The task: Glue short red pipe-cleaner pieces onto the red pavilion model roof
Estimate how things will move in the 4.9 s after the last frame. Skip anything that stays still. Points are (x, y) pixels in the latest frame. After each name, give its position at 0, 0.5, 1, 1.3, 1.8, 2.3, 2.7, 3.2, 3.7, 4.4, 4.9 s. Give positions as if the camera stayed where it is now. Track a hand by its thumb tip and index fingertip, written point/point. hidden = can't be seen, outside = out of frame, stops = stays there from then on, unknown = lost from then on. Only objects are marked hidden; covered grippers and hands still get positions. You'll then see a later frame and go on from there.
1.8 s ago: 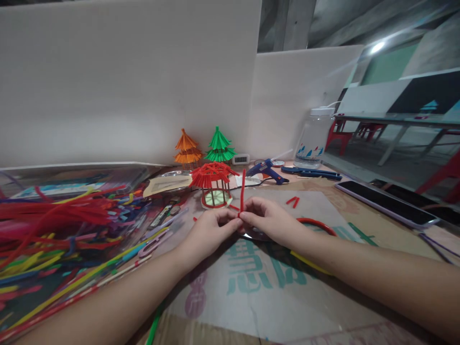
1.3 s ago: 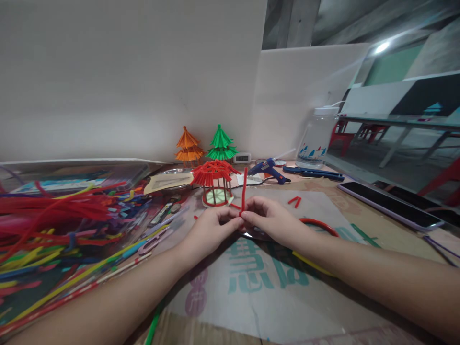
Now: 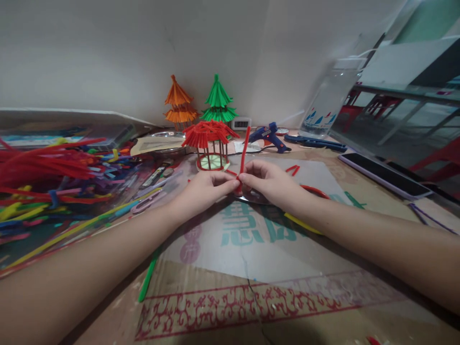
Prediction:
scissors with yellow and red handles: (285, 214) (285, 214) (285, 214) (285, 214) (285, 214) (285, 214) (285, 214) (285, 214) (285, 206) (315, 194) (303, 186)
long red pipe-cleaner piece: (244, 153) (241, 154) (242, 155) (241, 155) (241, 155) (240, 155) (240, 156) (238, 158) (237, 159) (231, 159) (244, 156)
left hand: (241, 183)/(242, 191) (241, 185)/(242, 192) (241, 184)/(242, 192) (242, 183)/(242, 194) (242, 185)/(241, 192) (242, 185)/(240, 193) (243, 186)/(239, 194) (242, 183)/(236, 190) (241, 183)/(235, 189) (236, 175)/(231, 183) (242, 186)/(240, 194)
right hand: (236, 177)/(243, 178) (236, 177)/(241, 180) (236, 177)/(242, 179) (236, 178)/(242, 178) (236, 177)/(241, 179) (236, 178)/(241, 180) (234, 181)/(240, 181) (271, 183)/(263, 173) (298, 211)/(272, 197) (312, 197)/(290, 192) (292, 200)/(286, 187)

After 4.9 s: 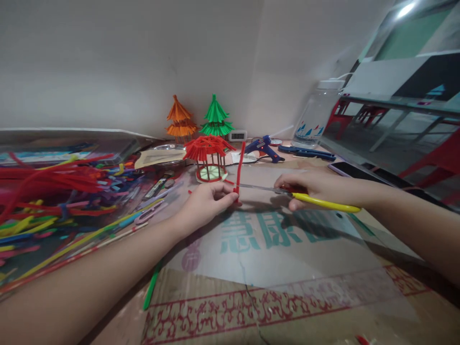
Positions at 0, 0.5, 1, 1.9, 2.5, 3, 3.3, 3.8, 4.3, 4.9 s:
scissors with yellow and red handles: (293, 195) (289, 198) (289, 199) (289, 200) (291, 200) (290, 200) (290, 200) (291, 201) (297, 201) (275, 224)
long red pipe-cleaner piece: (240, 168) (240, 168) (241, 168) (241, 169) (241, 168) (241, 168) (242, 168) (241, 168) (252, 188) (252, 188)
short red pipe-cleaner piece: (236, 193) (236, 194) (237, 194) (237, 195) (237, 195) (237, 195) (237, 195) (237, 195) (228, 183) (231, 183)
left hand: (238, 196)/(237, 203) (239, 198)/(238, 205) (240, 198)/(238, 205) (240, 198)/(238, 205) (241, 198)/(237, 205) (242, 197)/(237, 206) (240, 198)/(237, 206) (240, 197)/(238, 205) (231, 186)/(230, 188) (233, 187)/(234, 187)
right hand: (284, 207)/(279, 195) (281, 215)/(275, 206) (281, 217)/(275, 208) (282, 217)/(279, 210) (285, 219)/(287, 212) (284, 218)/(285, 212) (284, 218)/(284, 212) (278, 215)/(284, 212) (288, 218)/(285, 208) (262, 191)/(256, 185)

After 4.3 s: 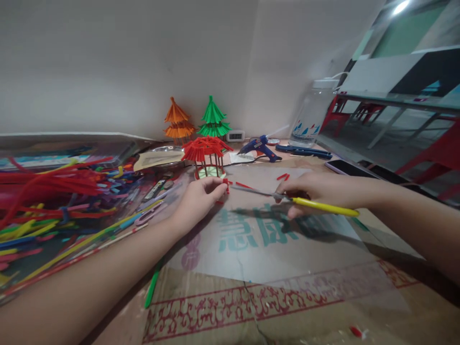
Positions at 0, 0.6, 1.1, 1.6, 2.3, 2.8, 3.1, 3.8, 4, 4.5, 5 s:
scissors with yellow and red handles: (293, 199) (271, 223) stops
long red pipe-cleaner piece: (246, 187) (246, 187) (242, 177) (243, 177) (239, 174) (240, 175) (240, 175) (239, 174) (239, 176) (227, 179) (242, 176)
short red pipe-cleaner piece: (226, 183) (228, 183) (231, 185) (233, 191) stops
left hand: (229, 186)/(228, 188) (231, 187)/(232, 187) (234, 187)/(234, 193) (236, 193)/(235, 198) (236, 191)/(235, 197) (236, 191)/(234, 197) (236, 191)/(234, 198) (236, 191)/(234, 196) (236, 193)/(235, 198) (237, 197)/(236, 203) (236, 194)/(234, 198)
right hand: (284, 216)/(282, 207) (259, 190)/(254, 184) (237, 188)/(235, 185) (238, 188)/(233, 187) (246, 166)/(242, 160) (261, 144)/(269, 152) (262, 152)/(261, 164) (245, 190)/(252, 197) (237, 186)/(237, 192) (234, 192)/(233, 191) (235, 188)/(236, 193)

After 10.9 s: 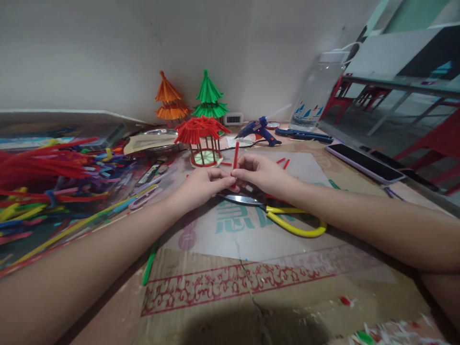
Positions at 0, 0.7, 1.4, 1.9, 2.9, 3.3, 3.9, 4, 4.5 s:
scissors with yellow and red handles: (267, 206) (267, 206) (267, 205) (272, 197) (282, 179) stops
right hand: (228, 171)/(236, 172) (248, 183)/(251, 185) (278, 206)/(258, 202) unknown

